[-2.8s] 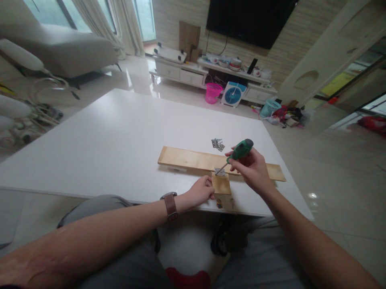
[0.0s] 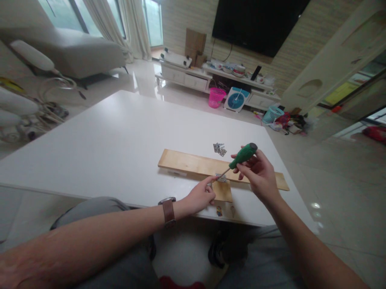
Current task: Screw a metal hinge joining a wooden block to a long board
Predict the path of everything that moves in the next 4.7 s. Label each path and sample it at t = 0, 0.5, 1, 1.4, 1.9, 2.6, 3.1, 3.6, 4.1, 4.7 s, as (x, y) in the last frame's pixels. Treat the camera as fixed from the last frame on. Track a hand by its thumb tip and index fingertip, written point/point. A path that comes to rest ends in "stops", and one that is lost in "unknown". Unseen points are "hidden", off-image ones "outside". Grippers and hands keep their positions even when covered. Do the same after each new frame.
right hand: (235, 165)/(241, 151) (233, 167)/(236, 153) stops

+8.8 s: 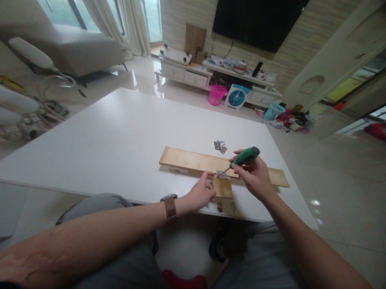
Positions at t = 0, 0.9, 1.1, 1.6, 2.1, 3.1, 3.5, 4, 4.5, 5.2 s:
green-handled screwdriver: (242, 158) (242, 158) (242, 158) (241, 157) (239, 156) (238, 156) (239, 157) (237, 154) (235, 154) (239, 154)

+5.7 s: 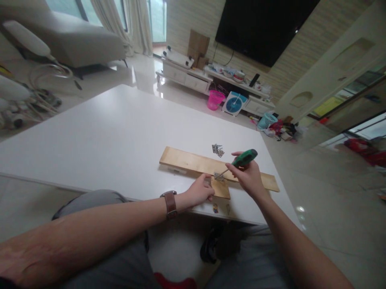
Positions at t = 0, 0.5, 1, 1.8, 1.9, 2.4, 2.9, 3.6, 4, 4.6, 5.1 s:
green-handled screwdriver: (240, 161) (237, 159) (240, 160) (240, 161) (239, 161) (240, 162) (240, 164) (237, 162) (239, 163) (239, 161) (263, 156)
left hand: (213, 193)/(214, 180) (212, 195)/(214, 180) (212, 195)/(214, 180) (212, 195)/(214, 180) (212, 195)/(214, 180) (212, 195)/(213, 180) (212, 195)/(214, 180) (211, 196)/(214, 180) (211, 196)/(214, 180) (212, 195)/(213, 180) (210, 193)/(209, 185)
right hand: (227, 164)/(231, 155) (229, 165)/(232, 154) (227, 165)/(233, 157) (233, 165)/(234, 152) (232, 164)/(235, 152) (239, 159)/(242, 147) (244, 156)/(244, 148) (244, 158)/(246, 148) (243, 159)/(248, 151) (237, 163)/(248, 147) (268, 150)/(282, 145)

